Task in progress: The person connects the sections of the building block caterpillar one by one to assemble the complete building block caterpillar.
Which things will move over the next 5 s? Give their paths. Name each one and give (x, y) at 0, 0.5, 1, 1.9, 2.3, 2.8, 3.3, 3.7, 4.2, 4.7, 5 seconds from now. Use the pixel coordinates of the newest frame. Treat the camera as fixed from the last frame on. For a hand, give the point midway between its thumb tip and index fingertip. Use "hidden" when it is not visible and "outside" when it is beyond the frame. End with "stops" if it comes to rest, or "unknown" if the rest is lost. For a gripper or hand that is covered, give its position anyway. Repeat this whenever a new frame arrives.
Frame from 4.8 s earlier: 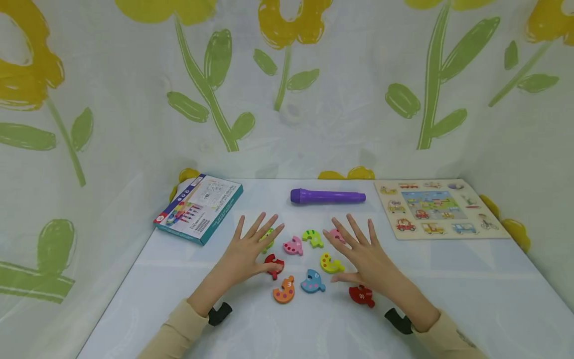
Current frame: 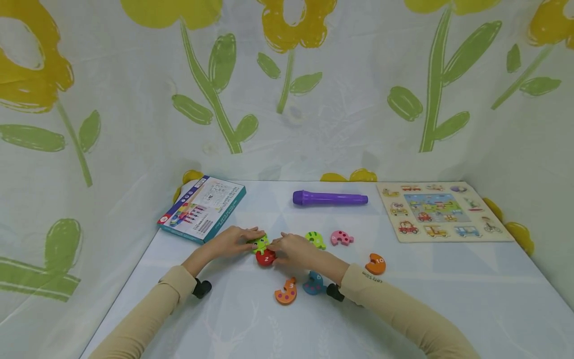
orange dotted caterpillar block: (286, 293) (286, 293) (286, 293) (286, 293) (286, 293) (285, 294) (285, 294) (285, 293) (283, 288) (279, 278) (277, 274)
right hand: (267, 257) (268, 257) (268, 260) (280, 272) (284, 286) (287, 293) (284, 296) (284, 294) (283, 288) (278, 278) (276, 273)

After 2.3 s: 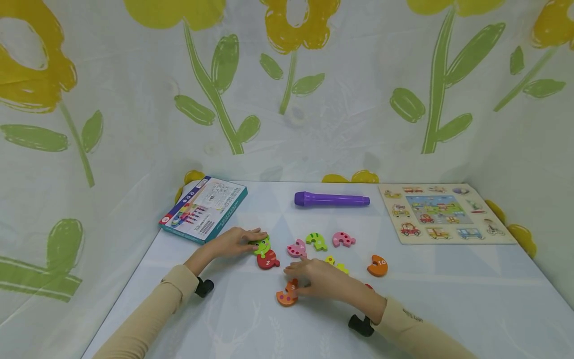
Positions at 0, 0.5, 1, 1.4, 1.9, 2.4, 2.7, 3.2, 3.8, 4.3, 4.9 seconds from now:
orange dotted caterpillar block: (287, 295) (287, 295) (287, 295) (287, 295) (285, 290) (280, 279) (279, 275) (278, 271) stops
right hand: (286, 287) (289, 295) (286, 298) (286, 296) (284, 290) (280, 279) (278, 275) (276, 271) (274, 271) (275, 271) (287, 258)

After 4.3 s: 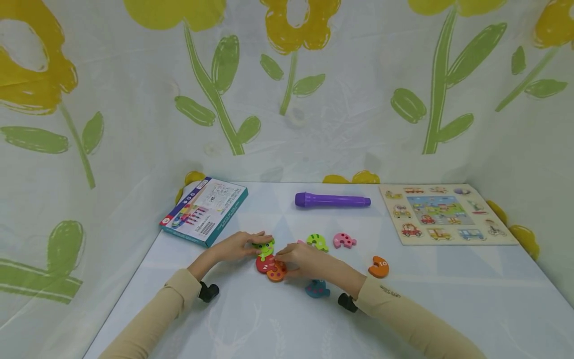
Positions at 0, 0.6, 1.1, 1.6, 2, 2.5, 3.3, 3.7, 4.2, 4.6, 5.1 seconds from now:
pink dotted caterpillar block: (298, 249) (298, 249) (298, 249) (296, 252) (294, 252) (293, 250) (290, 252) (288, 255) (284, 260) stops
right hand: (276, 272) (288, 259) (296, 255) (295, 254) (291, 253) (287, 252) (283, 256) (281, 258) (278, 262) (277, 264) (276, 267)

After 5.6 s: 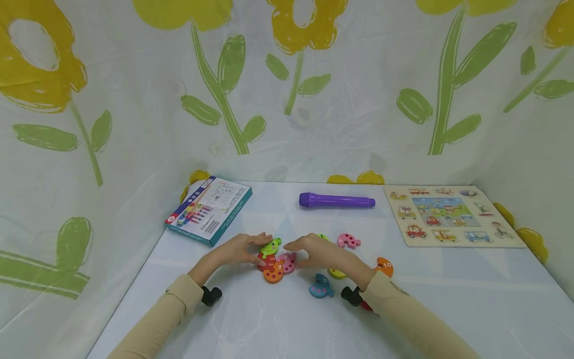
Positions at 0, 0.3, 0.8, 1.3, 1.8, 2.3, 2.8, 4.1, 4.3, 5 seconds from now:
green striped caterpillar block: (322, 237) (322, 237) (322, 237) (322, 237) (321, 242) (320, 242) (318, 244) (302, 252) (300, 253) (299, 257)
right hand: (288, 260) (293, 258) (304, 254) (315, 248) (318, 247) (316, 247) (312, 248) (296, 257) (295, 257) (293, 262)

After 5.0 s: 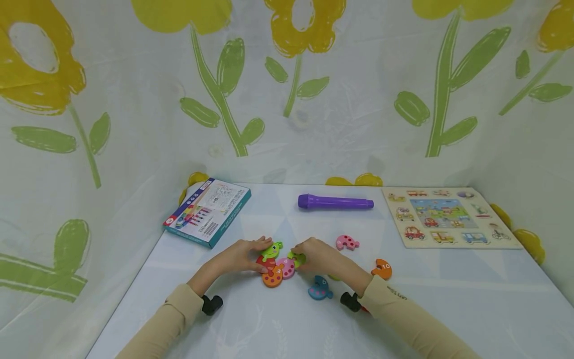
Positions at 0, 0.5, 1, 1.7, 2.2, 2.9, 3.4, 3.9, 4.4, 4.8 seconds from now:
blue caterpillar block: (319, 289) (319, 289) (319, 289) (319, 289) (319, 289) (318, 289) (317, 287) (314, 280) (310, 275) (307, 273)
right hand: (292, 264) (292, 264) (297, 264) (309, 273) (315, 284) (316, 289) (315, 287) (313, 280) (309, 275) (306, 274)

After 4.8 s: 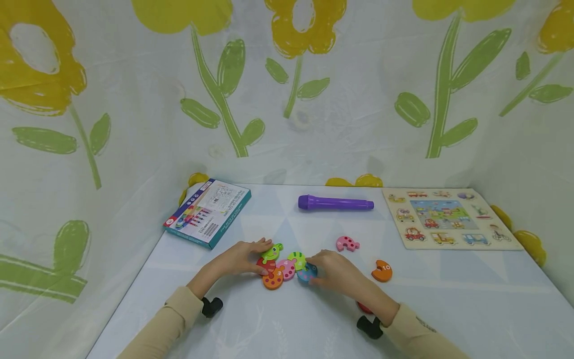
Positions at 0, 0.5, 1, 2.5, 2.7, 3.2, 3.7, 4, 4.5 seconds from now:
right hand: (306, 275) (304, 274) (304, 276) (325, 277) (328, 278) (341, 283) (342, 283) (344, 285) (338, 282)

